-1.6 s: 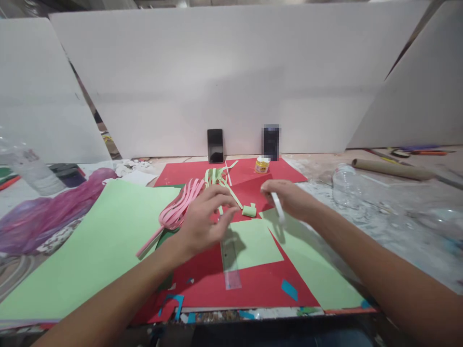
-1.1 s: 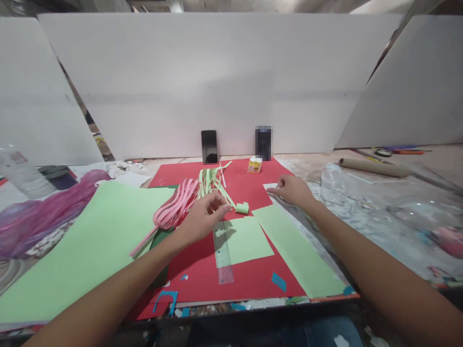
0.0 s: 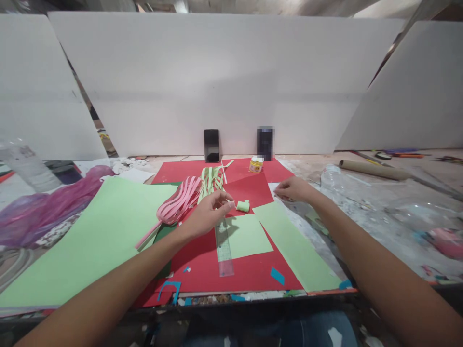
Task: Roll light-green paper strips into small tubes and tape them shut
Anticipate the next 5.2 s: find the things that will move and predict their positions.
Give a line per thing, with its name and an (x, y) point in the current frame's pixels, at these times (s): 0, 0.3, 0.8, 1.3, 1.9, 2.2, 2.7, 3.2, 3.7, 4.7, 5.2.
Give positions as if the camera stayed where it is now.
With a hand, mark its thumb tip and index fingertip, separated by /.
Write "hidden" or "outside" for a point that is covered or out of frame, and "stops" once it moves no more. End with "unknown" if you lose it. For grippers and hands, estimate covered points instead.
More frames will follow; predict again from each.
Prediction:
curled light-green paper strip: (243, 206) (243, 206) (243, 206) (243, 206) (243, 206) (243, 206) (243, 207) (220, 195) (220, 204) (223, 203) (224, 207)
small piece of white tape: (233, 203) (233, 203) (233, 199) (234, 201) (237, 204) (250, 187) (250, 182) (232, 182) (233, 196) (235, 192) (238, 191)
left hand: (234, 202)/(233, 204) (235, 203)/(234, 205) (236, 197)/(233, 196) (237, 198)/(231, 196) (241, 203)/(235, 198) (238, 201)/(235, 197) (241, 210)/(247, 208) (223, 192)/(226, 191) (224, 206)/(226, 201) stops
right hand: (276, 194)/(284, 199) (275, 194)/(284, 198) (256, 187)/(259, 190) (234, 203)/(237, 208) (236, 209)/(243, 213) (252, 188)/(255, 192) (253, 182)/(252, 182) (235, 182)/(231, 179) (234, 196)/(230, 193) (236, 193)/(233, 194) (239, 192)/(236, 192)

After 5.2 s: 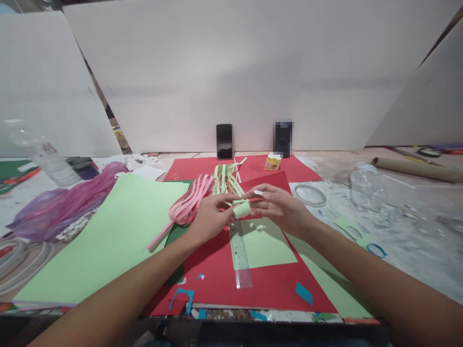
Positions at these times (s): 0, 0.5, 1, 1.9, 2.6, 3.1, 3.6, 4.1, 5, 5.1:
small piece of white tape: (258, 193) (258, 193) (259, 191) (261, 191) (260, 191) (264, 184) (262, 188) (262, 188) (267, 182) (267, 182)
right hand: (260, 193)/(255, 194) (260, 194)/(254, 195) (261, 193)/(256, 194) (263, 193)/(256, 193) (263, 194)/(255, 192) (266, 189)/(255, 191) (263, 193)/(253, 194) (264, 192)/(252, 193) (268, 187)/(255, 190) (268, 188)/(255, 189)

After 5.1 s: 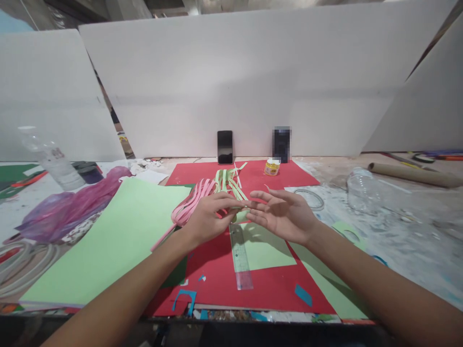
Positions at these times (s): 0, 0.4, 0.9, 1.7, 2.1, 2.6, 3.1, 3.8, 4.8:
curled light-green paper strip: (241, 213) (240, 215) (242, 215) (236, 205) (239, 208) (238, 209) (236, 209) (241, 203) (239, 203)
small piece of white tape: (266, 186) (265, 188) (267, 187) (264, 189) (269, 187) (278, 180) (278, 180) (276, 181) (272, 186)
left hand: (237, 209)/(247, 205) (237, 210)/(246, 211) (240, 210)/(248, 206) (241, 199)/(240, 197) (238, 203)/(240, 199) (234, 206)/(243, 202) (230, 206)/(242, 208) (244, 200)/(243, 197) (242, 202)/(244, 196)
right hand: (268, 192)/(255, 193) (266, 194)/(253, 195) (267, 193)/(254, 193) (266, 193)/(259, 191) (270, 190)/(261, 189) (276, 185)/(255, 187) (276, 187)/(251, 187) (277, 186)/(256, 183) (277, 188)/(258, 186)

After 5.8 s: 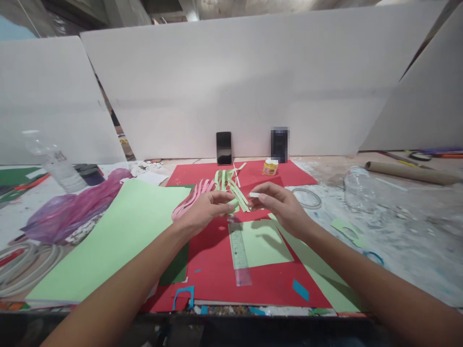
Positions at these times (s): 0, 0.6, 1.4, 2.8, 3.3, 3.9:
curled light-green paper strip: (234, 205) (240, 214) (243, 212) (242, 216) (239, 211) (246, 211)
left hand: (237, 206)/(236, 201) (241, 216)/(245, 206) (245, 218)/(247, 223) (236, 225)/(236, 229) (234, 222)/(238, 226) (238, 215)/(245, 203)
right hand: (257, 198)/(251, 197) (254, 216)/(245, 218) (252, 222)/(244, 226) (250, 226)/(245, 229) (253, 218)/(246, 223) (248, 222)/(239, 219)

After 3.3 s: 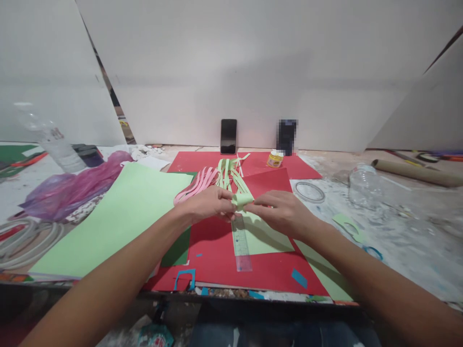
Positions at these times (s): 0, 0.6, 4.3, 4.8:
left hand: (238, 210)/(241, 214) (243, 203)/(249, 192) unknown

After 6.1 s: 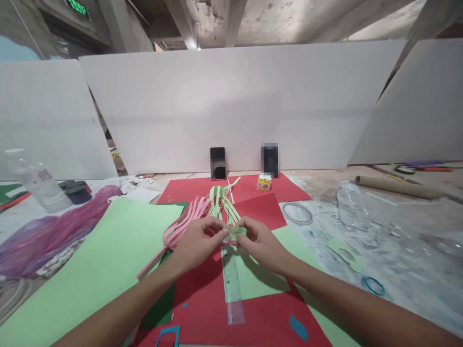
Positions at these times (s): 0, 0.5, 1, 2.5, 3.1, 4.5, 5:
curled light-green paper strip: (237, 232) (237, 237) (239, 237) (238, 240) (238, 240) (235, 246) (235, 250)
left hand: (228, 229)/(228, 234) (233, 237)/(235, 239) (233, 234)/(233, 240) (233, 236)/(232, 243) (234, 238)/(234, 244) (232, 245)/(234, 250) (233, 248)/(234, 254)
right hand: (237, 237)/(235, 236) (232, 237)/(236, 246) (234, 234)/(238, 242) (237, 234)/(241, 241) (238, 240)/(238, 241) (237, 243)/(235, 249) (240, 245)/(238, 252)

